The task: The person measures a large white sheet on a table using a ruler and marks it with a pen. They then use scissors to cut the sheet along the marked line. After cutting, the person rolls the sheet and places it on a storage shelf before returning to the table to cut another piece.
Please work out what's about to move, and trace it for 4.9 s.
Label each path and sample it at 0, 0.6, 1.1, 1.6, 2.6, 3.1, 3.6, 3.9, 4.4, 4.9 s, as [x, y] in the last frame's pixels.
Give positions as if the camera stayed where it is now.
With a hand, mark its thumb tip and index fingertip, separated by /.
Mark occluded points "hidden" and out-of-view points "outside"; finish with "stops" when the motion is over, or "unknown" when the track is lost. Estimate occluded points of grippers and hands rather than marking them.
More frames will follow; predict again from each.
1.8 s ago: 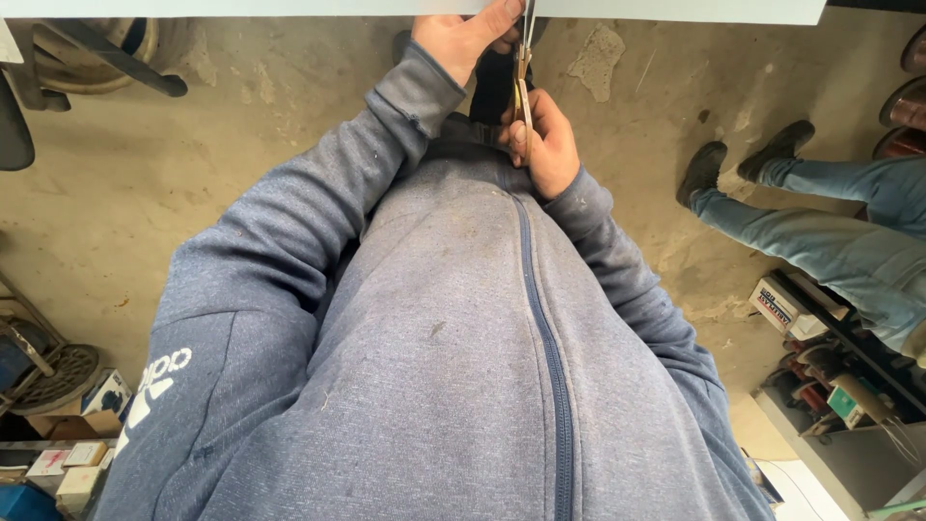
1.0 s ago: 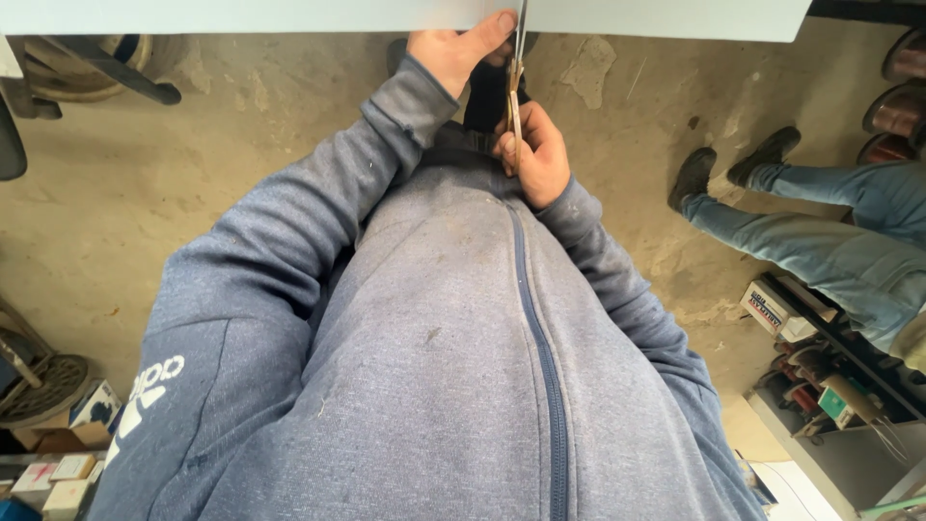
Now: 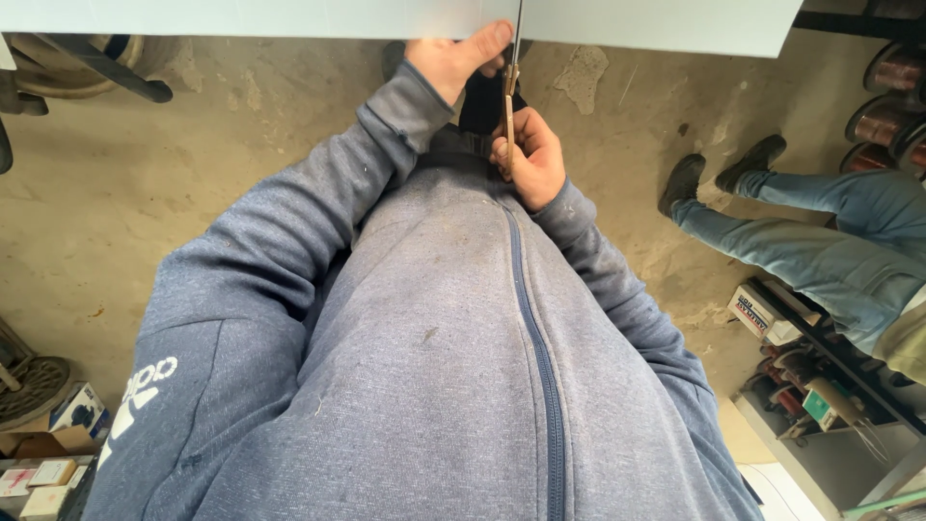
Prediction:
metal scissors with brass handles: [512, 80] [512, 86] [513, 101] [507, 106] [511, 82] [517, 75] [527, 56] [530, 49] [587, 18] outside
large white plastic sheet: [405, 20] [408, 33] [405, 44] [395, 51] [376, 45] [382, 43] [374, 29] [392, 28] outside outside
left hand: [505, 33]/[503, 36] [504, 63]/[502, 69] [463, 74]/[470, 83] [456, 82]/[464, 85] [450, 113]/[455, 123] [451, 129]/[456, 134] [453, 145]/[456, 149] [454, 145]/[458, 145] [491, 98]/[497, 38] outside
right hand: [497, 139]/[503, 138] [498, 138]/[502, 141] [504, 125]/[506, 132] [496, 135]/[499, 138] [504, 116]/[497, 124] [506, 105]/[506, 122] [515, 90]/[516, 108] [515, 87]/[515, 100] [579, 29]/[572, 45] outside

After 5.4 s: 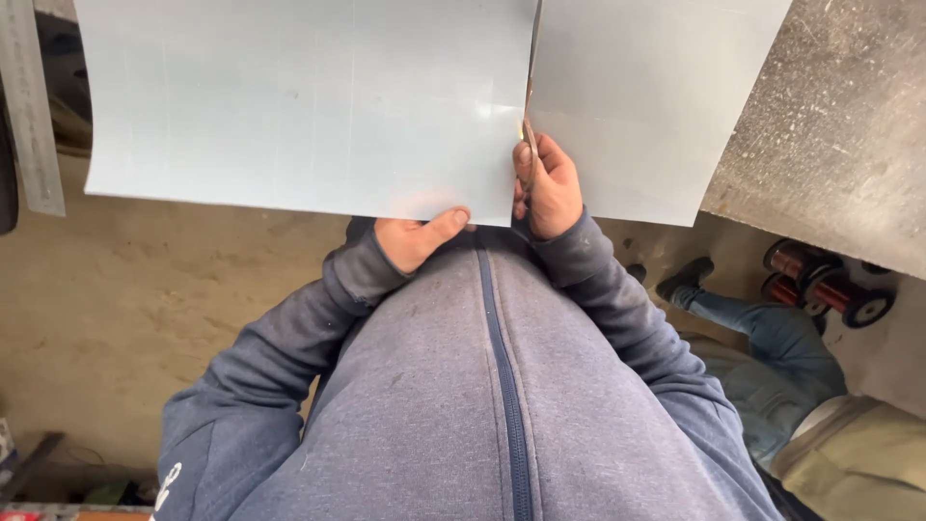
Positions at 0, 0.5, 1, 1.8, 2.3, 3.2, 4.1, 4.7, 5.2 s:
metal scissors with brass handles: [528, 119] [520, 119] [526, 97] [532, 76] [540, 45] [547, 25] [552, 15] outside outside
large white plastic sheet: [412, 104] [400, 115] [407, 113] [410, 100] [408, 95] [408, 97] [411, 93] [403, 80] [324, 68]
left hand: [461, 214]/[472, 206] [452, 219]/[460, 215] [454, 222]/[464, 219] [455, 229]/[465, 230] [455, 234]/[464, 238] [456, 238]/[465, 244] [455, 239]/[464, 244] [453, 236]/[463, 238] [445, 232]/[454, 227]
right hand: [525, 142]/[510, 151] [516, 150]/[515, 165] [521, 128]/[516, 148] [524, 110]/[520, 130] [534, 79]/[528, 101] [541, 43]/[534, 71] [547, 23]/[536, 52] [546, 17]/[537, 48] [554, 15]/[543, 46]

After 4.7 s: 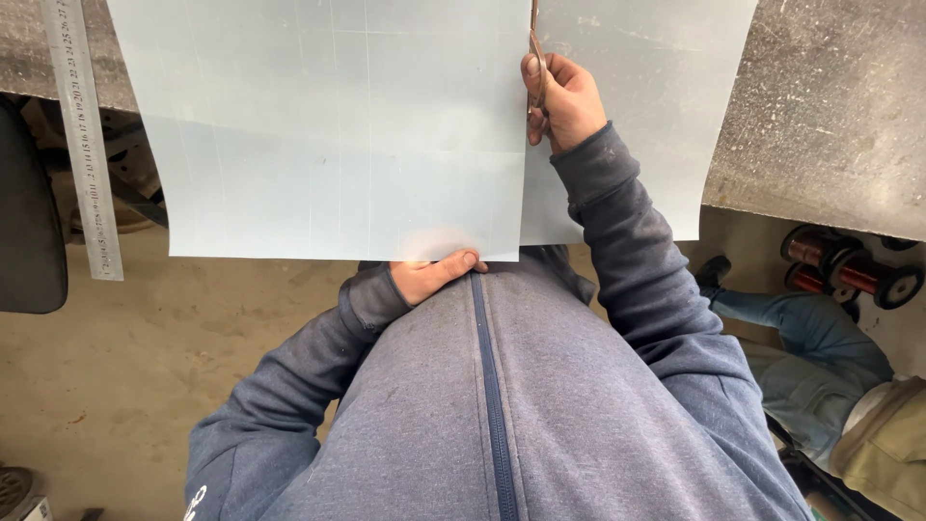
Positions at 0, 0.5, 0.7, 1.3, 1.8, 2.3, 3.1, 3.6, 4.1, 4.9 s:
metal scissors with brass handles: [535, 38] [540, 36] [592, 36] [726, 45] [470, 217] [421, 221] [366, 234] stops
large white plastic sheet: [412, 124] [343, 123] [334, 116] [430, 64] [403, 82] [410, 129] [408, 202] [310, 196] [311, 199] [322, 198]
white plastic sheet offcut: hidden [649, 108] [698, 101] [771, 116] [771, 116] [771, 116] hidden hidden hidden hidden
left hand: [473, 257]/[482, 258] [464, 254]/[472, 249] [462, 250]/[469, 246] [316, 173]/[330, 158] [330, 183]/[367, 174] [346, 175]/[351, 167] [341, 200]/[351, 203] stops
right hand: [532, 55]/[527, 81] [538, 52]/[531, 79] [595, 52]/[582, 63] [683, 101]/[687, 108] [481, 271]/[482, 257] [438, 270]/[444, 261] [363, 277]/[365, 277] [357, 274]/[364, 273] stops

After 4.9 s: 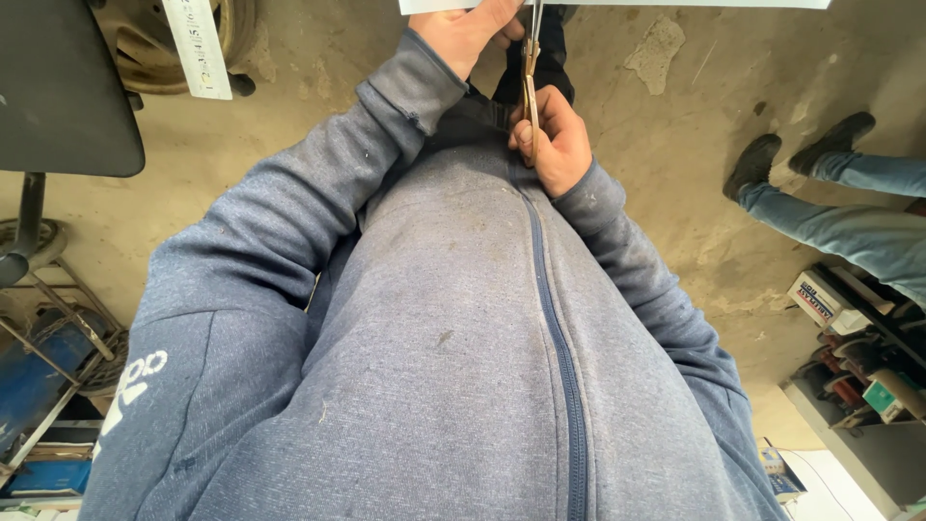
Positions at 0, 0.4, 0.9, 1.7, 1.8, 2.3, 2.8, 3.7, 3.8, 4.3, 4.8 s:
large white plastic sheet: [463, 4] [449, 4] [426, 13] [568, 24] [566, 24] [579, 28] [583, 21] [575, 34] [575, 33] [574, 16] [561, 17]
left hand: outside/[518, 2] outside/[518, 7] [509, 2]/[513, 16] [520, 35]/[519, 55] [520, 37]/[522, 51] [523, 61]/[527, 68] [519, 58]/[522, 60] [487, 86]/[494, 81] [487, 85]/[492, 80] [482, 88]/[487, 86] [472, 120]/[477, 112]
right hand: [519, 123]/[523, 122] [517, 121]/[523, 122] [516, 126]/[522, 124] [525, 118]/[528, 119] [523, 120]/[528, 119] [532, 111]/[534, 114] [527, 110]/[533, 112] [537, 86]/[529, 93] [533, 91]/[529, 100] [524, 98]/[529, 110] [517, 102]/[520, 112]

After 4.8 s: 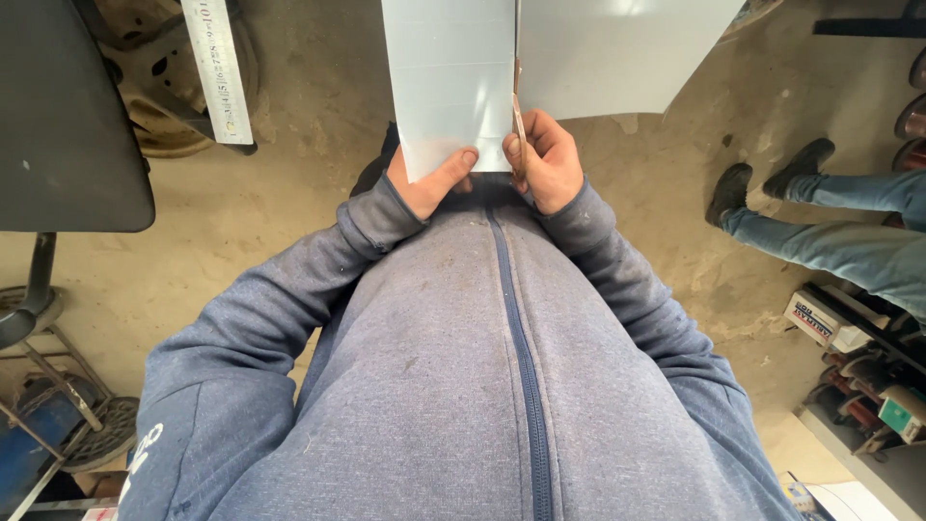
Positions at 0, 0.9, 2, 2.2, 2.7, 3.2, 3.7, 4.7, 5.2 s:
metal scissors with brass handles: [517, 94] [508, 95] [511, 53] [512, 49] [522, 33] [529, 1] outside outside outside
large white plastic sheet: [543, 61] [533, 63] [545, 8] [546, 4] outside outside outside outside outside
left hand: [471, 152]/[475, 145] [462, 185]/[469, 172] [472, 181]/[478, 172] [474, 180]/[479, 171] [479, 180]/[484, 169] [480, 181]/[485, 177] [485, 181]/[490, 176] [488, 183]/[497, 162] [490, 185]/[498, 172]
right hand: [510, 135]/[513, 144] [500, 138]/[504, 145] [505, 102]/[511, 112] [508, 99]/[514, 111] [513, 81]/[516, 95] [523, 48]/[523, 69] [527, 16]/[526, 43] outside/[542, 1] outside

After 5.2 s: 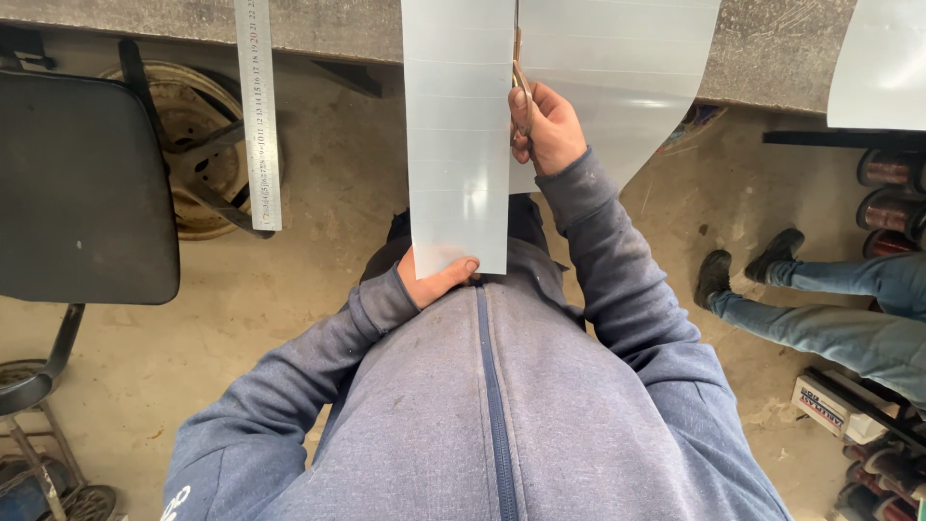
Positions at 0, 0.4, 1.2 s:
metal scissors with brass handles: [517, 61] [520, 52] [532, 30]
large white plastic sheet: [550, 75] [554, 70] [508, 92]
right hand: [518, 87]/[513, 107] [519, 76]/[511, 94] [531, 43]/[522, 68]

